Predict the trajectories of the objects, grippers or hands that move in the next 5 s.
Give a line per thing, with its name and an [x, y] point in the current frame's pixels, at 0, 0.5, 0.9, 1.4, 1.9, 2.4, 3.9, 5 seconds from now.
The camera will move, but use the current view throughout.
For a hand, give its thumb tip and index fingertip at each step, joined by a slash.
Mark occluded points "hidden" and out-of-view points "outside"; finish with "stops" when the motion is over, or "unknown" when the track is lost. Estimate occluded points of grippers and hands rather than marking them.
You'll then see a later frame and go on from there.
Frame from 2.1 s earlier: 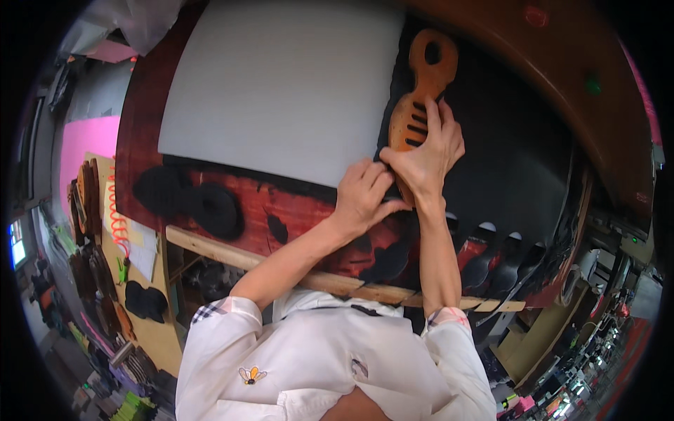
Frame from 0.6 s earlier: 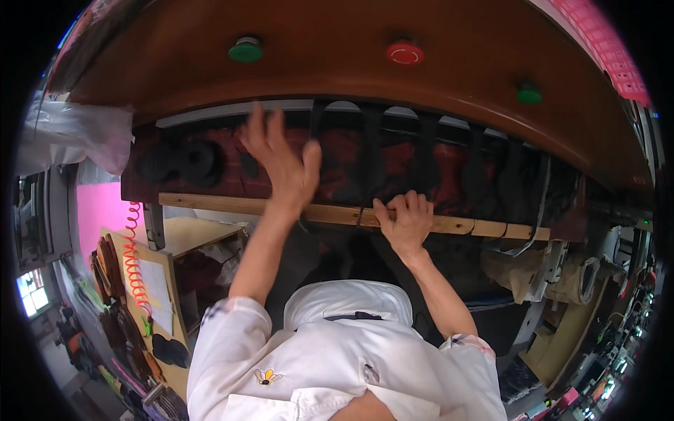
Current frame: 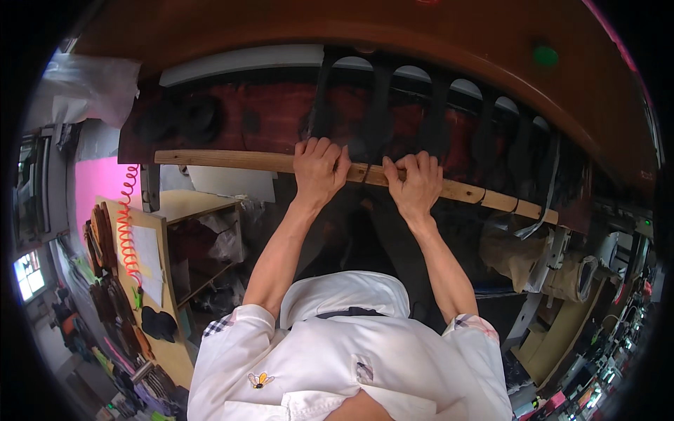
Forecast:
orange wooden sole-shaped cutting die: hidden [354, 79] [347, 128] [374, 143] [403, 149] [415, 156] [425, 77] [425, 77]
red sliding press table with wooden rail and white board: [353, 126] [324, 263] [324, 263] [324, 263] [324, 263] [324, 263] [352, 205] [362, 172]
black slotted rubber sole piece: hidden hidden hidden [366, 152] [326, 162] [341, 69] stops
left hand: [343, 151]/[337, 158] [318, 158]/[305, 141] [315, 203]/[298, 182] [342, 186]/[339, 161] [309, 160]/[301, 153] [402, 249]/[380, 214] [416, 152]/[398, 137] [427, 117]/[400, 114]
right hand: [387, 163]/[400, 172] [359, 189]/[379, 174] [315, 169]/[340, 116] [364, 189]/[382, 116] [412, 195]/[411, 122] [392, 192]/[416, 136] [408, 245]/[422, 239] [412, 212]/[422, 223]

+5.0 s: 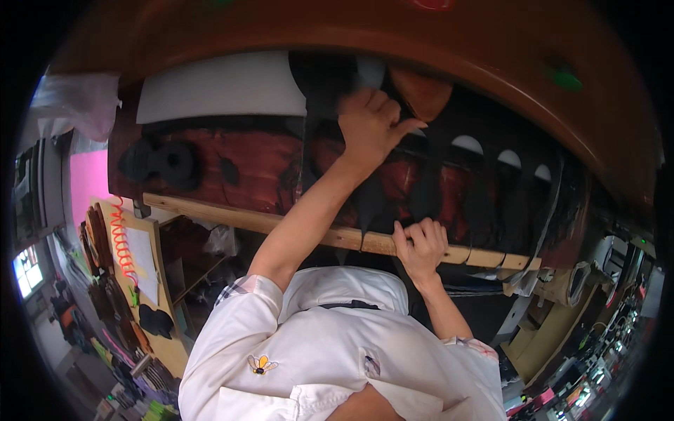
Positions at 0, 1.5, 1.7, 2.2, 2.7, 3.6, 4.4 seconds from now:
orange wooden sole-shaped cutting die: [419, 89] [419, 89] [419, 89] [419, 89] [402, 128] [459, 194] [456, 185]
red sliding press table with wooden rail and white board: [348, 184] [399, 145] [396, 146] [380, 165] [358, 297] stops
black slotted rubber sole piece: hidden hidden hidden hidden hidden [456, 253] [378, 194]
left hand: [418, 128]/[388, 125] [364, 149]/[347, 125] [379, 186]/[370, 175] [364, 201]/[363, 199] [364, 192]/[353, 173] [426, 255]/[426, 230] [439, 263]/[430, 237]
right hand: [398, 225]/[407, 238] [395, 183]/[406, 193] [392, 186]/[402, 193] [391, 205]/[403, 216] [371, 174]/[419, 125] [472, 237]/[455, 166] [432, 213]/[477, 179]

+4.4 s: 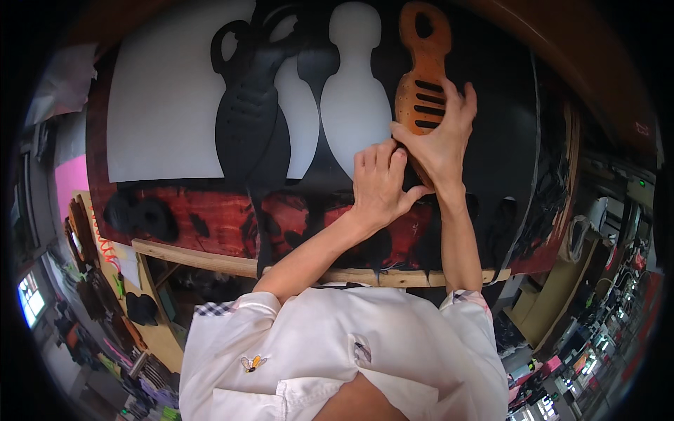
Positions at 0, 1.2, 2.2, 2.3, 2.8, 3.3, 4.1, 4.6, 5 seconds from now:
orange wooden sole-shaped cutting die: [423, 93] hidden [422, 44] [411, 58] [467, 108] [484, 117] [478, 107] [500, 47] [500, 47]
red sliding press table with wooden rail and white board: [326, 226] [380, 78] [348, 225] [348, 225] [348, 225] [348, 225] [348, 225] [360, 155] [378, 96]
black slotted rubber sole piece: hidden hidden hidden hidden [465, 122] [441, 118] [326, 85] stops
left hand: [422, 188]/[405, 153] [396, 115]/[386, 88] [378, 98]/[369, 77] [381, 116]/[375, 93] [385, 177]/[387, 157] [373, 144]/[373, 137] [467, 191]/[457, 156] [470, 110]/[458, 69] unknown
right hand: [403, 127]/[445, 83] [389, 120]/[404, 124] [396, 95]/[440, 62] [382, 93]/[424, 47] [471, 136]/[466, 78] [510, 140]/[479, 82] [461, 125]/[502, 99] [409, 208]/[426, 216] [412, 135]/[432, 146]

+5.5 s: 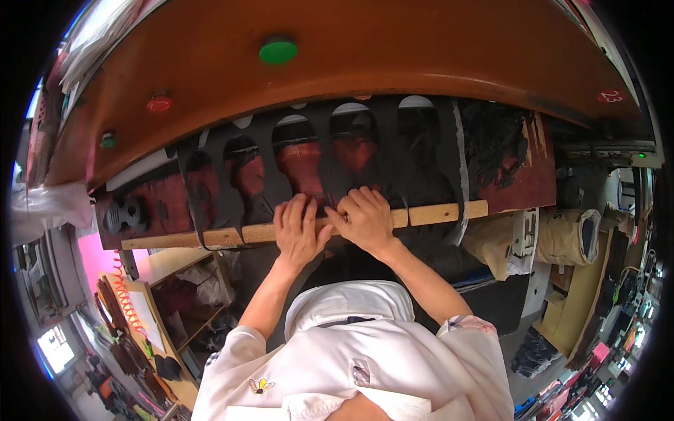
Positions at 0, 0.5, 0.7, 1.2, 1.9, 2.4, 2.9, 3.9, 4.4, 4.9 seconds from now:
orange wooden sole-shaped cutting die: [359, 115] [359, 115] [359, 115] [357, 169] [402, 199] [415, 198] [417, 173] [412, 108] stops
red sliding press table with wooden rail and white board: [305, 171] [300, 174] [306, 206] [318, 291] [318, 291] [318, 291] [318, 291] [314, 233] [320, 176] [313, 172]
black slotted rubber sole piece: hidden hidden hidden hidden [395, 200] [246, 201] [210, 243] stops
left hand: [332, 223]/[316, 200] [324, 223]/[319, 229] [333, 257]/[326, 262] [358, 243]/[336, 217] [412, 300]/[386, 247] [237, 257]/[231, 249] [406, 275]/[391, 254] [420, 170]/[393, 158] [319, 2]/outside [338, 220]/[322, 202]
right hand: [330, 211]/[347, 216] [332, 211]/[347, 219] [342, 247]/[352, 251] [351, 199]/[363, 141] [414, 226]/[400, 157] [430, 233]/[416, 159] [400, 206]/[421, 145] [375, 270]/[385, 264] [360, 209]/[377, 218] [361, 205]/[376, 212]

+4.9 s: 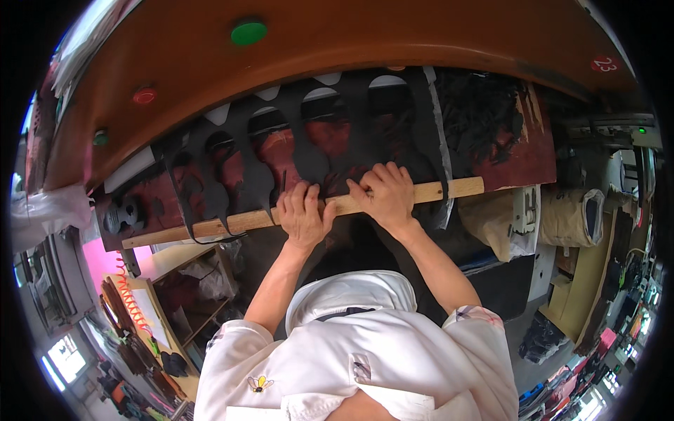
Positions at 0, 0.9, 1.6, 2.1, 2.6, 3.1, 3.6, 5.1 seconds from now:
orange wooden sole-shaped cutting die: [396, 82] [396, 82] [406, 180] [459, 191] [436, 212] [472, 217] [490, 230] [488, 150]
red sliding press table with wooden rail and white board: [305, 156] [321, 236] stops
large black rubber sheet: [316, 105] [313, 165] [325, 241] [320, 261] stops
black slotted rubber sole piece: hidden hidden hidden [440, 202] [406, 194] [267, 183] [265, 187] [276, 219]
left hand: [331, 201]/[313, 183] [340, 189]/[310, 153] [324, 284]/[327, 257] [458, 304]/[459, 259] [356, 182]/[354, 176] [236, 229]/[238, 229] [240, 241]/[242, 243] [274, 263]/[270, 248]
right hand: [352, 185]/[368, 191] [398, 183]/[421, 163] [405, 236]/[415, 159] [487, 243]/[456, 201] [464, 245]/[433, 199] [518, 268]/[479, 193] [527, 266]/[481, 222] [489, 143]/[498, 130]

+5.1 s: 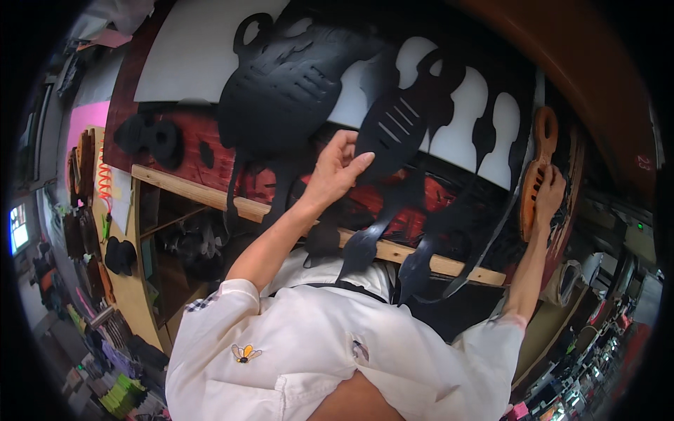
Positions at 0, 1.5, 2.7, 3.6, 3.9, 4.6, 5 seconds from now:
black slotted rubber sole piece: [244, 89] [254, 113] [413, 78] [379, 91] [364, 32] [150, 131] [153, 136]
black slotted rubber sole piece: [269, 89] [255, 113] [413, 78] [379, 91] [364, 32] [150, 131] [153, 136]
black slotted rubber sole piece: [290, 84] [254, 113] [413, 78] [379, 91] [364, 32] [150, 131] [153, 136]
black slotted rubber sole piece: [312, 79] [254, 113] [413, 78] [379, 91] [364, 32] [150, 131] [153, 136]
black slotted rubber sole piece: [404, 116] [262, 112] [413, 79] [379, 92] [363, 32] [150, 131] [153, 136]
left hand: [373, 156]/[369, 142] [213, 131]/[233, 117] [398, 74]/[427, 53] [409, 126]/[423, 93] [387, 20]/[366, 8] [129, 139]/[134, 132] [140, 133]/[128, 150]
right hand: [548, 166]/[553, 163] [275, 118]/[230, 108] [500, 127]/[524, 106] [479, 113]/[456, 112] [456, 93]/[425, 57] [264, 166]/[264, 151] [340, 147]/[339, 144]

